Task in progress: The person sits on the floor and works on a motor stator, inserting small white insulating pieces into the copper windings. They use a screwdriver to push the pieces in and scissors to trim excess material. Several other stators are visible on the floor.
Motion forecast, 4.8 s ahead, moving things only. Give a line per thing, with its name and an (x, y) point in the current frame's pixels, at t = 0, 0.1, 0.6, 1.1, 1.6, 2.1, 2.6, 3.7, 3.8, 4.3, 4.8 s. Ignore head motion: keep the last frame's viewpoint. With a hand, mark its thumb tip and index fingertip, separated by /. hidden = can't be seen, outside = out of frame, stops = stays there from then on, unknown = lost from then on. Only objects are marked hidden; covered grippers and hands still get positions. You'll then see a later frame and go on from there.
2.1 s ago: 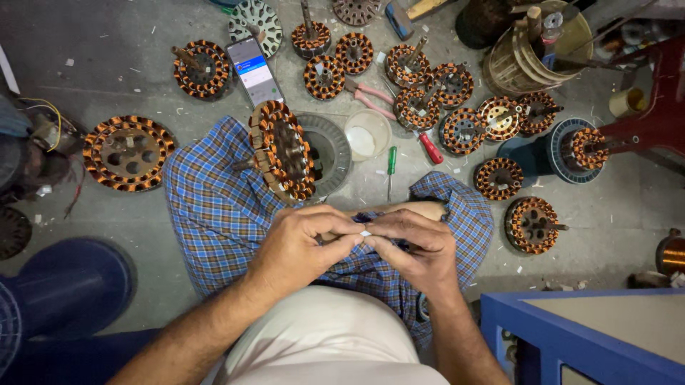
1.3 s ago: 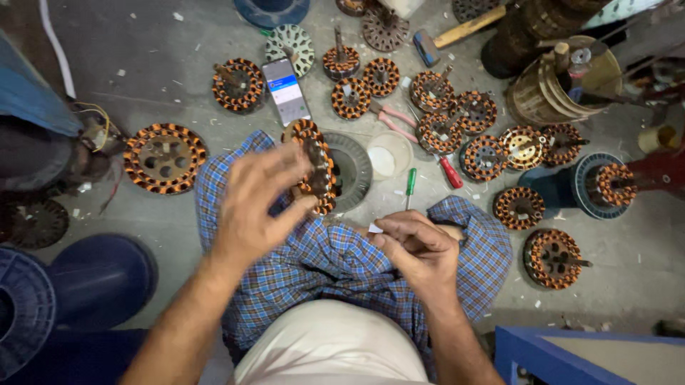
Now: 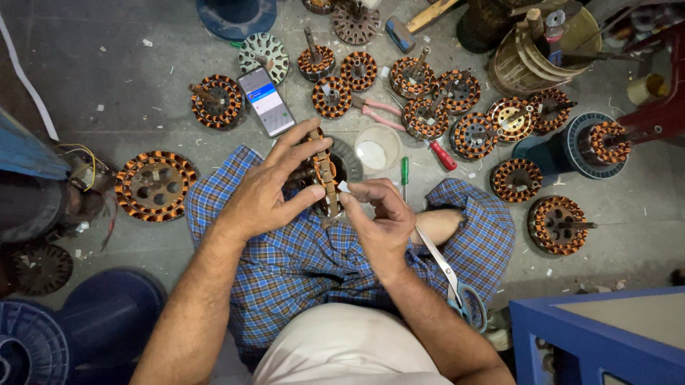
right hand: (345, 198)/(353, 189) (344, 199)/(352, 189) (344, 195)/(351, 190) (341, 195)/(345, 187) (342, 193)/(345, 187) (342, 192)/(341, 182) (340, 194)/(342, 186) (344, 192)/(342, 179) (349, 189)/(345, 181) (340, 193)/(339, 184) (338, 187)/(342, 173)

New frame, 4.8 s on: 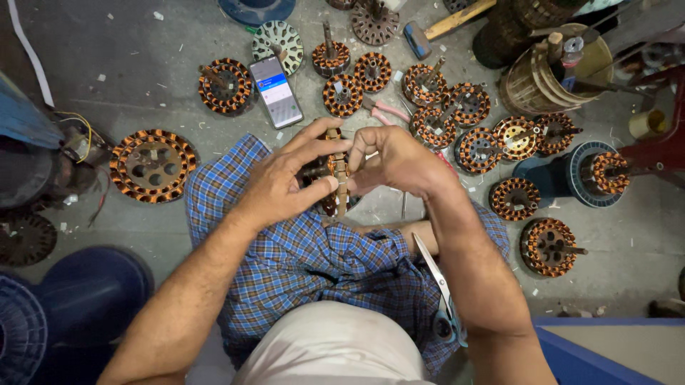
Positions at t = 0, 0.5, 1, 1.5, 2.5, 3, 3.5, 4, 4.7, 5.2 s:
large copper-wound stator with shaft: (336, 171) (333, 175) (327, 173) (319, 163) (330, 167) stops
green-handled screwdriver: (405, 201) (405, 201) (401, 186) (419, 171) (389, 216) (350, 218) (403, 199) (396, 210) (375, 234) (386, 226)
left hand: (333, 187)/(346, 142) (325, 168)/(342, 135) (334, 208)/(319, 116) (330, 218)/(319, 127) (323, 190)/(329, 127) (330, 199)/(331, 131) (326, 193)/(331, 131) stops
right hand: (350, 184)/(356, 169) (408, 176)/(411, 173) (404, 197)/(413, 191) (407, 185)/(412, 172) (352, 201)/(376, 190) (332, 197)/(338, 188) (371, 193)/(389, 175) (359, 198)/(381, 186) (344, 203)/(361, 207) (349, 196)/(365, 202)

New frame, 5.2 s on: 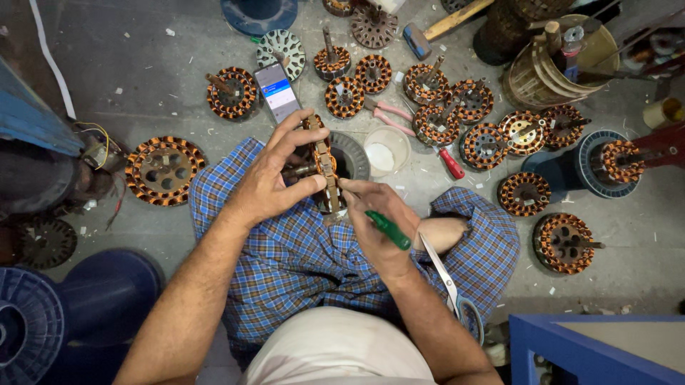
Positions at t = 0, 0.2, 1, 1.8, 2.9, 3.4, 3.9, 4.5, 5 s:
large copper-wound stator with shaft: (323, 164) (323, 164) (321, 167) (323, 164) (319, 165) (300, 169) stops
green-handled screwdriver: (377, 219) (381, 202) (391, 189) (377, 190) (375, 175) (430, 171) (405, 185) stops
left hand: (323, 186)/(324, 132) (322, 186)/(323, 132) (332, 204)/(317, 132) (339, 213)/(320, 173) (335, 211)/(314, 173) (306, 216)/(267, 180) (256, 299)/(224, 293) (333, 346)/(322, 335) (381, 322)/(370, 305)
right hand: (345, 193)/(361, 198) (348, 187)/(364, 190) (361, 185)/(375, 181) (350, 183)/(364, 180) (347, 179)/(365, 164) (425, 189)/(438, 173) (399, 154)/(400, 146) (377, 155)/(379, 152) (380, 157)/(390, 154)

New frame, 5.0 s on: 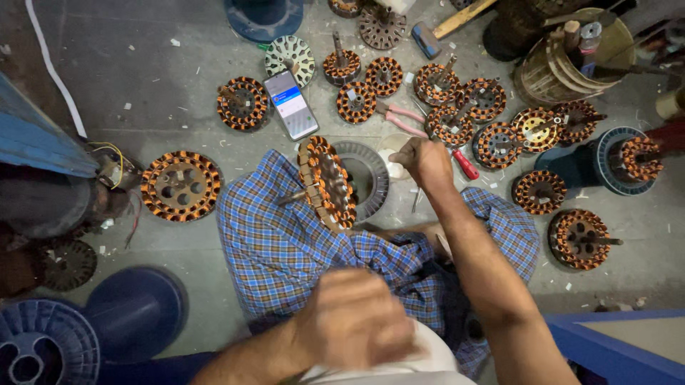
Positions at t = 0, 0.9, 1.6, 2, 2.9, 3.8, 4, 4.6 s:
blue-handled scissors: (452, 262) (478, 280) (464, 274) (453, 268) (464, 268) hidden hidden (503, 298)
small white insulating piece: (392, 158) (426, 222) (445, 216) (444, 215) (436, 216) (426, 252) (415, 255) (410, 251)
left hand: (421, 336)/(409, 320) (421, 225)/(424, 218) (441, 218)/(442, 209) (440, 217)/(442, 210) (433, 219)/(432, 212) (420, 255)/(422, 247) (407, 255)/(412, 249) (399, 256)/(402, 247)
right hand: (394, 158)/(403, 154) (464, 307)/(467, 292) (439, 330)/(451, 272) (424, 329)/(441, 271) (438, 317)/(452, 269) (432, 261)/(433, 249) (423, 261)/(423, 254) (417, 259)/(417, 244)

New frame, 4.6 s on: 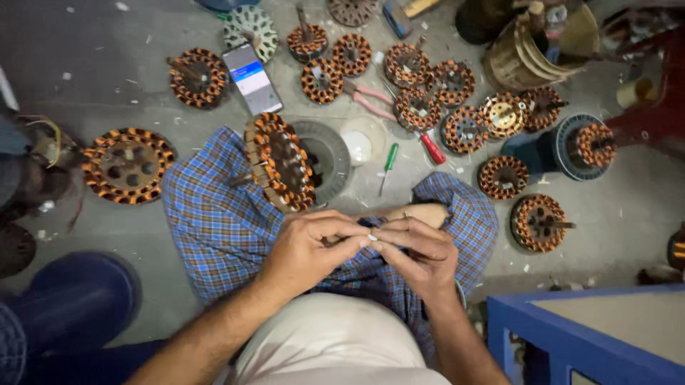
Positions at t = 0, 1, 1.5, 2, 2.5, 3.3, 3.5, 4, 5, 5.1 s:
large copper-wound stator with shaft: (279, 163) (279, 163) (279, 163) (279, 163) (279, 163) (318, 162) stops
small white insulating piece: (371, 237) (360, 237) (359, 236) (358, 232) (359, 216) (340, 174) (339, 175) (335, 172) stops
left hand: (360, 243)/(363, 233) (355, 243)/(357, 233) (349, 242)/(350, 232) (349, 238)/(352, 230) (289, 202)/(264, 147) (318, 185)/(321, 126) (318, 184)/(320, 126) (319, 183)/(319, 127) stops
right hand: (379, 246)/(379, 231) (365, 242)/(368, 233) (365, 246)/(365, 229) (363, 239)/(366, 229) (362, 227)/(363, 213) (342, 188)/(347, 173) (342, 187)/(347, 173) (338, 184)/(345, 175) stops

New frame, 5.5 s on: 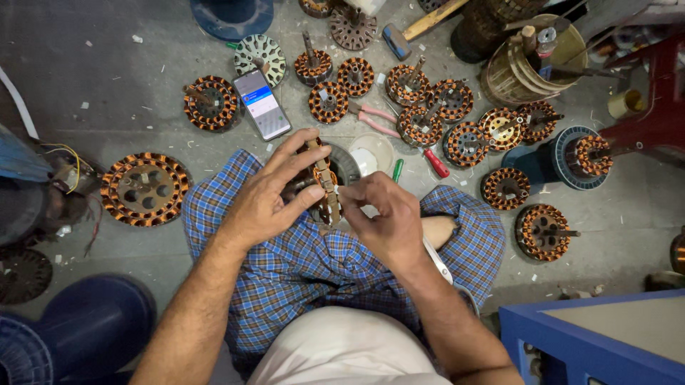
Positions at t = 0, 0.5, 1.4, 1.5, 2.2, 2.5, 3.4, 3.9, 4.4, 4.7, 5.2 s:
large copper-wound stator with shaft: (324, 181) (322, 182) (319, 185) (319, 184) (303, 177) (297, 181) stops
blue-handled scissors: (445, 275) (445, 275) (445, 275) (445, 275) (445, 275) (445, 275) (445, 275) (454, 251) (440, 270) (433, 257) (420, 252)
small white insulating piece: hidden hidden hidden hidden hidden hidden (384, 172) (397, 224) (395, 222) (404, 216) (413, 206)
left hand: (323, 192)/(326, 149) (325, 198)/(328, 153) (325, 209)/(325, 151) (322, 209)/(324, 151) (288, 207)/(290, 155) (260, 206)/(241, 150) (382, 245)/(380, 220) (394, 227)/(396, 217) (395, 224)/(396, 214) (402, 218)/(403, 213) (412, 208)/(411, 197)
right hand: (347, 200)/(347, 190) (340, 197)/(335, 187) (341, 200)/(335, 192) (340, 202)/(337, 195) (380, 162)/(379, 154) (360, 161)/(362, 154) (390, 172)/(387, 165) (434, 275)/(441, 267) (446, 315)/(454, 279) (436, 304)/(443, 265) (401, 305)/(416, 252)

